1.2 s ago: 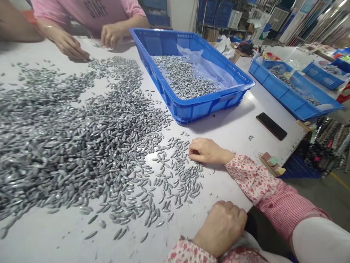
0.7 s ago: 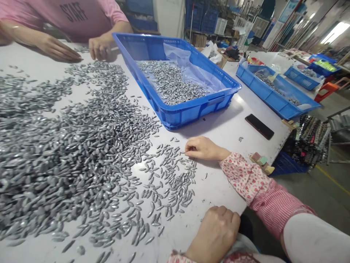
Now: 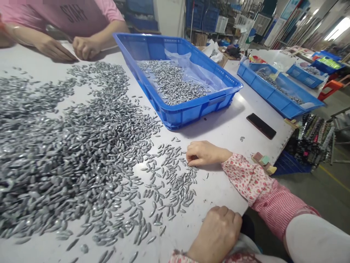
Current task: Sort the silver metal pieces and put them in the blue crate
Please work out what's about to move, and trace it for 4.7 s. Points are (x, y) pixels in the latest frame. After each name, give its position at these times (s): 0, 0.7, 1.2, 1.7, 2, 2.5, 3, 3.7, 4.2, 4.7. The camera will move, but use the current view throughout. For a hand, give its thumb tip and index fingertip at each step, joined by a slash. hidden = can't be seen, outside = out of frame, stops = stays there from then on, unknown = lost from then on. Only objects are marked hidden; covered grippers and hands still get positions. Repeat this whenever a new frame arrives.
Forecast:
right hand: (189, 163)/(192, 163) (179, 160)/(180, 161) (180, 173)/(183, 171) (187, 171)/(190, 171) (184, 169)/(186, 170) (180, 167)/(182, 167) (182, 174)/(185, 173) (179, 159)/(181, 160) (195, 170)/(196, 168) (188, 172)/(192, 171)

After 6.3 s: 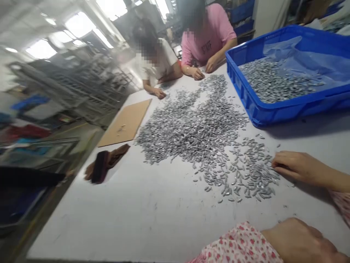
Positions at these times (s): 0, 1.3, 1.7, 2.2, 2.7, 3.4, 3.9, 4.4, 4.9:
small batch of silver metal pieces: (257, 169) (254, 163) stops
left hand: (331, 261)/(327, 260) (320, 254)/(322, 253) (319, 253)/(322, 252) (321, 254)/(323, 253) stops
right hand: (271, 167)/(274, 171) (270, 164)/(273, 167) (269, 166)/(274, 170) (275, 168)/(277, 168) (265, 161)/(267, 164) (260, 157)/(261, 158) (267, 173)/(271, 173) (268, 175)/(270, 175) (268, 173)/(273, 177)

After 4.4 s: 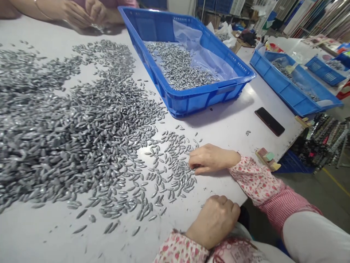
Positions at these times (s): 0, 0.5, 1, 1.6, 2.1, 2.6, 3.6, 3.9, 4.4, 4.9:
right hand: (193, 171)/(195, 169) (193, 168)/(197, 171) (199, 176)/(201, 177) (192, 166)/(197, 167) (187, 169)/(186, 167) (189, 170)/(193, 169) (178, 172)/(179, 171) (180, 170)/(185, 171) (187, 184)/(192, 180) (186, 182)/(192, 177)

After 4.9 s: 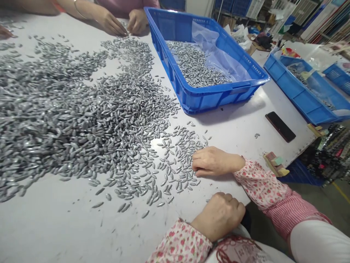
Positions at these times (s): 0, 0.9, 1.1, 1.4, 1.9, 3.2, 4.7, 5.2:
small batch of silver metal pieces: (188, 157) (187, 155) (185, 155) (184, 154) (186, 153) (186, 153) (186, 153) (187, 150)
right hand: (194, 175)/(199, 172) (183, 177)/(187, 171) (185, 175)/(187, 172) (181, 176)/(187, 173) (184, 174)/(191, 170) (182, 184)/(188, 178) (185, 184)/(190, 182) (186, 178)/(190, 176)

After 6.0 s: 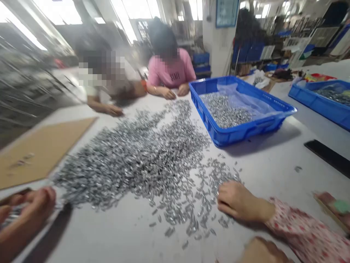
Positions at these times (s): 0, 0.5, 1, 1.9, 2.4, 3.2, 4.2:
right hand: (218, 203)/(223, 204) (225, 199)/(228, 200) (224, 203)/(230, 204) (222, 226)/(226, 216) (217, 211)/(221, 209) (209, 209)/(216, 207) (210, 210)/(217, 207)

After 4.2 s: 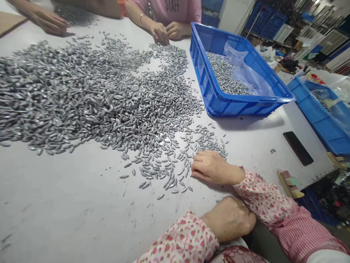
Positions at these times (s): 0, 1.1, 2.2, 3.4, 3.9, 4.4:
small batch of silver metal pieces: (204, 146) (203, 146) (202, 149) (203, 157) (207, 155) (207, 159)
right hand: (190, 174)/(197, 172) (187, 169)/(190, 166) (187, 163)/(191, 166) (204, 164)/(205, 165) (213, 162)/(209, 141) (213, 178)/(204, 145)

